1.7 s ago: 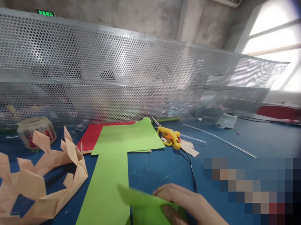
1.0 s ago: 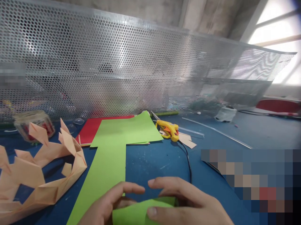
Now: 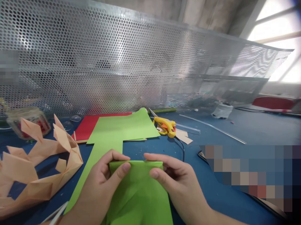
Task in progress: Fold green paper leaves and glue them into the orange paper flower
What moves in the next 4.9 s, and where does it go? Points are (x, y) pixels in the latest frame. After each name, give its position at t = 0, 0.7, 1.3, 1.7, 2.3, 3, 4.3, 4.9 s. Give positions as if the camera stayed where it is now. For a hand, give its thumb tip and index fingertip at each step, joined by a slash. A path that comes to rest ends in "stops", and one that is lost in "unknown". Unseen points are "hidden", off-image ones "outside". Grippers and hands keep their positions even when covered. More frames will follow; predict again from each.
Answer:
green paper with diagonal fold: (139, 194) (140, 190) (139, 194) (141, 202) (144, 207) (145, 206) (138, 188) (136, 200)
left hand: (138, 161)/(127, 165) (137, 165)/(130, 166) (141, 183)/(137, 187) (144, 213)/(145, 212) (145, 205)/(143, 223) (142, 189)/(138, 211) (134, 169)/(134, 171) (135, 169)/(126, 188)
right hand: (141, 171)/(143, 158) (148, 162)/(150, 172) (143, 172)/(134, 173) (142, 186)/(137, 196) (141, 189)/(141, 196) (141, 180)/(135, 191) (154, 159)/(164, 197) (147, 179)/(143, 191)

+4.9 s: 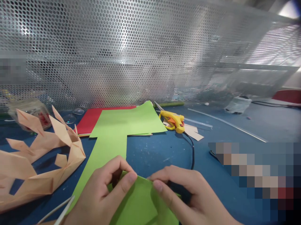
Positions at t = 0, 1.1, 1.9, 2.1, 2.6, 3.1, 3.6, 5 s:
green paper with diagonal fold: (142, 204) (145, 211) outside outside outside outside outside outside
right hand: (154, 180)/(149, 193) (154, 195)/(138, 196) (155, 220)/outside outside/(149, 222) outside/(144, 205) outside outside (161, 221)/outside

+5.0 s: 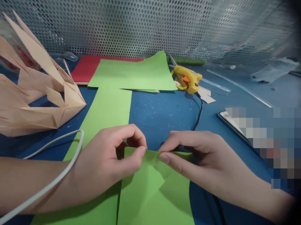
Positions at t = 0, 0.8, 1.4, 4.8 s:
green paper with diagonal fold: (154, 187) (155, 178) (171, 180) (166, 118)
left hand: (143, 146)/(144, 156) (143, 134)/(143, 137) (135, 136)/(132, 141) (147, 107)/(154, 121)
right hand: (158, 153)/(160, 166) (163, 145)/(172, 153) (177, 135)/(191, 151) unknown

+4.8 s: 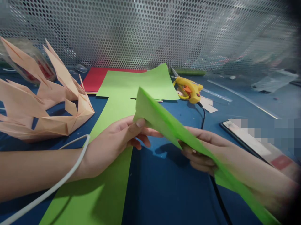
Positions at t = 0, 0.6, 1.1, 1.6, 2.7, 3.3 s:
green paper with diagonal fold: (172, 128) (165, 133) (162, 168) (158, 170) (153, 168) (143, 156)
left hand: (154, 118)/(160, 130) (154, 119)/(155, 127) (133, 129)/(139, 129) (134, 147)/(147, 142) (131, 149)/(149, 143) (142, 159)/(147, 154)

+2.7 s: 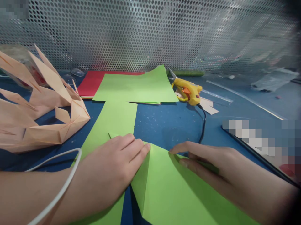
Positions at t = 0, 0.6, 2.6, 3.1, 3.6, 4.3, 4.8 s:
green paper with diagonal fold: (153, 178) (141, 165) (139, 154) (139, 155) (138, 156) (150, 166) (166, 181)
green rectangular paper piece: hidden hidden hidden hidden (208, 173) (176, 142) (154, 122)
left hand: (129, 158)/(147, 150) (139, 172)/(146, 162) (145, 184)/(157, 185) (142, 187)/(158, 193) (150, 189)/(157, 191) (141, 160)/(148, 141) (147, 179)/(147, 181)

